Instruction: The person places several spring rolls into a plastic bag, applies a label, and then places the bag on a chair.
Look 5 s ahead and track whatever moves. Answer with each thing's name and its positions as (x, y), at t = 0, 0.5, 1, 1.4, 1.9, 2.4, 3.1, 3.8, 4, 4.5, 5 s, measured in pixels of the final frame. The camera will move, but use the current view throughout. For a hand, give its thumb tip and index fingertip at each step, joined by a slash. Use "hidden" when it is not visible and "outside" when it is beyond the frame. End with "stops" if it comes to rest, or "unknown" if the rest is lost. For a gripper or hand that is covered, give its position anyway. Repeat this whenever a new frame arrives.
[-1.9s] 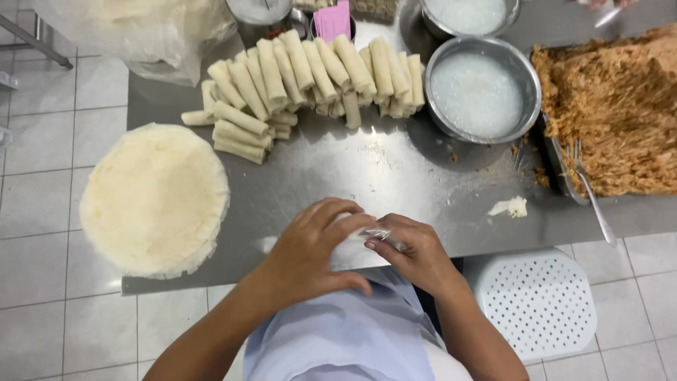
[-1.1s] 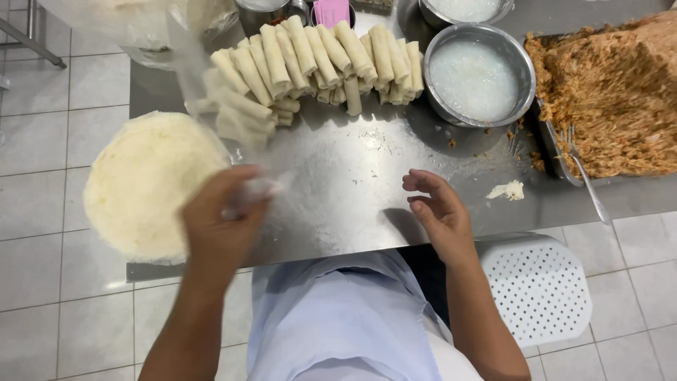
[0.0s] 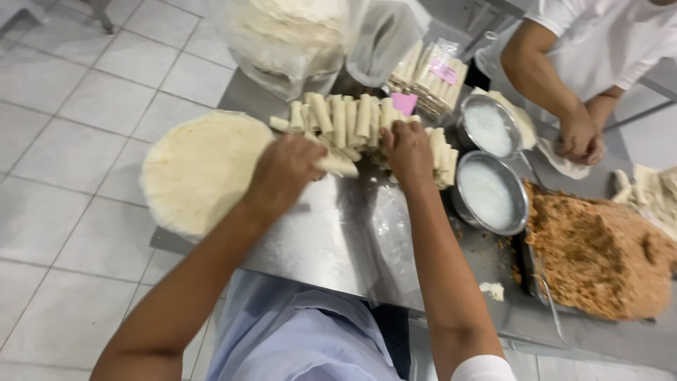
clear plastic bag: (391, 233) (391, 233) (391, 233) (391, 233) (391, 233) (391, 233) (391, 233) (391, 226) (394, 227) (407, 228) (399, 238)
spring roll: (334, 165) (307, 244) (301, 242) (302, 242) (308, 246) (309, 245) (378, 281) (407, 298) (419, 304) (403, 276) (389, 250)
spring roll: hidden (355, 159) (304, 231) (307, 233) (311, 236) (310, 235) (380, 271) (411, 287) (421, 292) (408, 266) (396, 242)
spring roll: hidden hidden (318, 152) (318, 152) (314, 152) (306, 223) (378, 261) (399, 274) (413, 282) (404, 257) (395, 234)
left hand: (326, 179)/(326, 158) (297, 253)/(293, 245) (296, 253)/(305, 218) (297, 253)/(304, 233) (296, 251)/(300, 233) (300, 258)/(302, 204) (369, 294)/(364, 246) (378, 291)/(376, 268) (381, 275)/(379, 275) (422, 288)/(415, 290) (431, 317)/(431, 313)
right hand: (383, 137)/(394, 134) (369, 182)/(370, 160) (320, 247)/(314, 234) (317, 249)/(313, 238) (323, 169)/(326, 157) (321, 235)/(314, 222) (370, 297)/(372, 261) (406, 313)/(395, 278) (418, 318)/(403, 282) (391, 298)/(397, 294) (382, 267)/(385, 242)

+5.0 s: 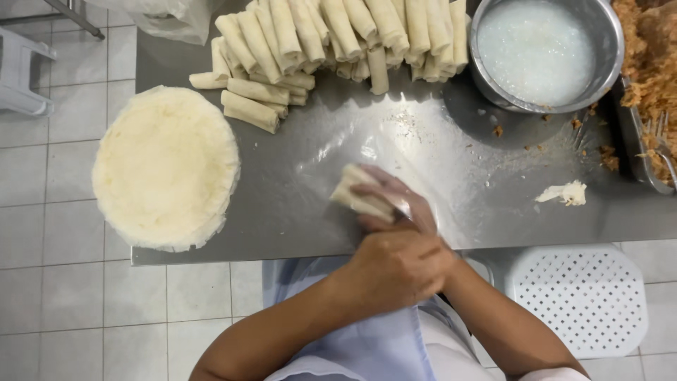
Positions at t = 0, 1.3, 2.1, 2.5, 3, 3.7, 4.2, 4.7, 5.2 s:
clear plastic bag: (365, 185) (390, 179) (386, 174) stops
spring roll: (360, 203) (348, 172) (352, 181) stops
spring roll: (365, 190) (356, 164) (360, 171) stops
spring roll: (365, 178) (362, 155) (368, 161) stops
spring roll: hidden (252, 89) (247, 93) (271, 180) (274, 222) (280, 221) (270, 224) (269, 224) (385, 270)
spring roll: hidden hidden hidden (235, 93) (253, 192) (272, 211) (260, 212) (263, 211) (374, 256)
spring roll: hidden hidden hidden hidden (241, 107) (236, 104) (258, 188) (257, 200) (371, 244)
left hand: (442, 272)/(438, 268) (436, 256)/(425, 263) (233, 122)/(222, 121) (256, 193)/(251, 191) (263, 234)/(254, 225) (266, 231)/(258, 216) (272, 239)/(244, 197) (272, 238)/(259, 188) (346, 276)/(358, 215)
right hand: (359, 226)/(355, 192) (375, 197)/(369, 146) (597, 166)/(600, 158) (277, 122)/(252, 93) (279, 202)/(274, 184) (273, 148)/(250, 120) (288, 187)/(276, 177) (285, 228)/(271, 196) (400, 288)/(385, 250)

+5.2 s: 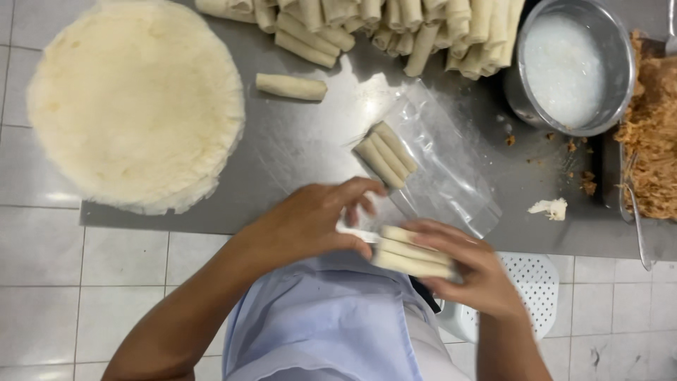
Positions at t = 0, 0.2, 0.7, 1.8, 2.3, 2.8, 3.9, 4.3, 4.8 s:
clear plastic bag: (428, 164) (439, 171) (368, 183) (407, 191) (399, 186) (353, 183) (424, 147) (395, 166) (391, 164)
spring roll: (379, 164) (387, 167) (307, 212) (360, 211) (340, 206) (340, 206) (367, 178) (333, 153) (333, 153)
spring roll: (388, 156) (397, 158) (314, 198) (367, 198) (346, 140) stops
spring roll: (397, 147) (404, 150) (323, 187) (373, 185) (359, 128) stops
spring roll: (413, 266) (532, 268) (457, 213) (413, 176) (399, 120) stops
spring roll: (413, 252) (535, 259) (442, 207) (402, 178) (363, 149) (390, 120) stops
spring roll: (410, 238) (538, 251) (444, 194) (416, 172) (375, 137) (404, 109) stops
left hand: (373, 268)/(387, 204) (355, 181)/(407, 127) (288, 222)/(304, 176) (325, 212)/(341, 192) (311, 215)/(317, 179) (363, 233)/(369, 230) (390, 152)/(405, 92) (322, 177)/(325, 140) (311, 150)/(316, 144)
right hand: (420, 284)/(414, 244) (533, 291)/(536, 261) (429, 243)/(432, 211) (392, 219)/(405, 174) (405, 203)/(391, 171) (431, 185)/(408, 163) (486, 213)/(490, 198) (439, 261)/(415, 227) (392, 224)/(379, 212)

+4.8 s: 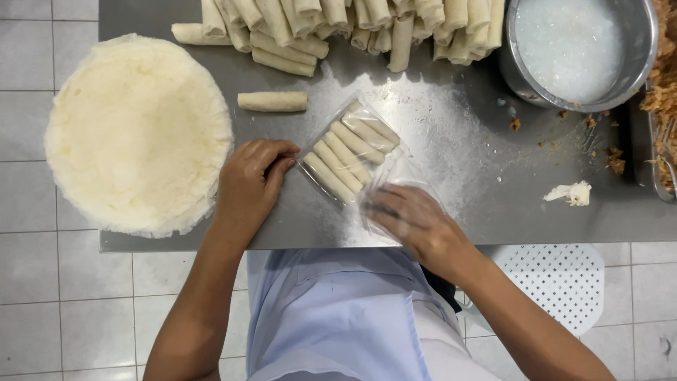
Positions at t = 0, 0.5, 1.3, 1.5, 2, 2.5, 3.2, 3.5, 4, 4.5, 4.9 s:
clear plastic bag: (372, 169) (368, 167) (362, 163) (363, 162) (364, 163) (367, 159) (360, 147) (365, 154) (391, 155) (407, 170) (398, 178)
spring roll: (328, 178) (328, 178) (328, 178) (328, 178) (328, 178) (328, 178) (328, 178) (328, 178) (347, 186) (361, 193) (344, 184)
spring roll: (337, 167) (337, 167) (337, 167) (337, 167) (337, 167) (337, 167) (337, 167) (337, 167) (350, 175) (361, 182) (345, 169)
spring roll: (347, 157) (347, 157) (347, 157) (347, 157) (347, 157) (347, 157) (347, 157) (347, 157) (356, 162) (363, 166) (362, 163)
spring roll: (367, 133) (367, 133) (367, 133) (350, 125) (349, 123) (344, 113) (344, 113) (344, 113) (353, 122) (363, 132) (377, 135)
spring roll: (376, 124) (376, 124) (376, 124) (376, 124) (357, 114) (354, 105) (352, 101) (352, 101) (355, 106) (360, 113) (386, 125)
left hand: (294, 163)/(298, 156) (285, 158)/(292, 150) (278, 154)/(289, 139) (276, 154)/(290, 138) (277, 155)/(290, 139) (277, 155)/(290, 140) (277, 155)/(290, 138) (308, 179)/(309, 153) (314, 154)/(321, 153) (340, 144)/(347, 82) (323, 199)/(318, 161)
right hand: (381, 230)/(365, 219) (376, 227)/(379, 220) (362, 188)/(360, 194) (361, 195)/(353, 194) (369, 184)/(365, 183) (373, 177)/(374, 166) (347, 164)/(343, 126) (363, 195)/(356, 143) (445, 144)/(467, 142) (482, 249)/(461, 235) (448, 269)/(418, 240)

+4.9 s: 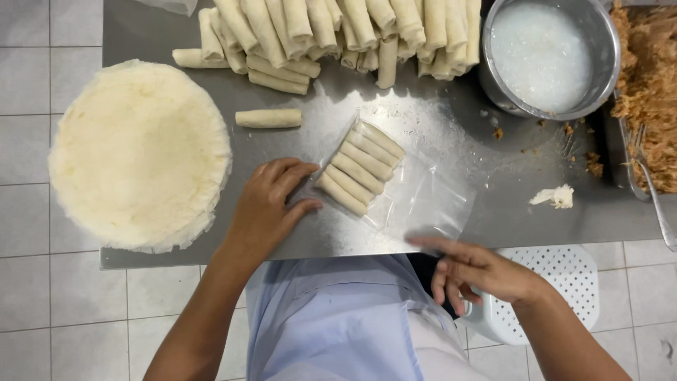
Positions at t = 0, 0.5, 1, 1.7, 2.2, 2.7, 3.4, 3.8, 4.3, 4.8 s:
clear plastic bag: (391, 185) (389, 185) (385, 179) (374, 177) (369, 176) (364, 180) (369, 179) (371, 180) (373, 177) (392, 175)
spring roll: (342, 195) (342, 195) (342, 195) (339, 185) (344, 191) (328, 185) stops
spring roll: (358, 174) (358, 174) (357, 164) (352, 163) (352, 163) (352, 163) (348, 165) (343, 161) stops
left hand: (321, 208)/(315, 172) (310, 190)/(313, 178) (307, 187)/(313, 180) (304, 185)/(310, 173) (304, 184)/(308, 170) (300, 180)/(306, 168) (296, 178)/(305, 164) (295, 175)/(305, 160) (297, 172)/(306, 159) (348, 210)/(368, 195)
right hand: (444, 272)/(413, 245) (413, 244)/(404, 233) (387, 197)/(379, 193) (361, 207)/(371, 189) (373, 207)/(374, 210) (375, 219)/(367, 220) (376, 204)/(367, 206) (372, 204)/(365, 201) (368, 217)/(345, 208) (389, 189)/(380, 173)

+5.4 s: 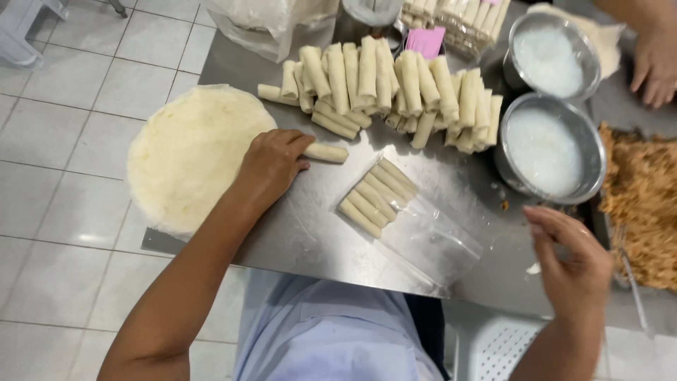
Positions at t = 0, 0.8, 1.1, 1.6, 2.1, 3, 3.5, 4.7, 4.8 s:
clear plastic bag: (407, 222) (407, 222) (407, 222) (407, 222) (407, 222) (407, 222) (407, 222) (442, 216) (445, 215)
spring roll: (323, 152) (309, 206) (303, 205) (310, 206) (320, 202) (309, 205) (320, 231) (487, 260) (512, 261)
spring roll: (334, 126) (321, 147) (310, 188) (316, 192) (327, 185) (314, 190) (323, 220) (481, 256) (506, 258)
spring roll: hidden hidden hidden hidden hidden (303, 178) (322, 205) (501, 242) (525, 242)
left hand: (305, 173)/(313, 145) (293, 221)/(288, 210) (288, 218)/(280, 191) (290, 213)/(295, 195) (304, 208)/(307, 189) (300, 224)/(296, 156) (315, 242)/(316, 201) (445, 260)/(446, 255) (437, 260)/(444, 252)
right hand: (536, 230)/(531, 220) (336, 169)/(326, 135) (323, 197)/(310, 185) (330, 194)/(327, 177) (392, 91)/(391, 76) (321, 188)/(307, 176) (331, 248)/(318, 190) (484, 273)/(496, 247) (510, 274)/(524, 248)

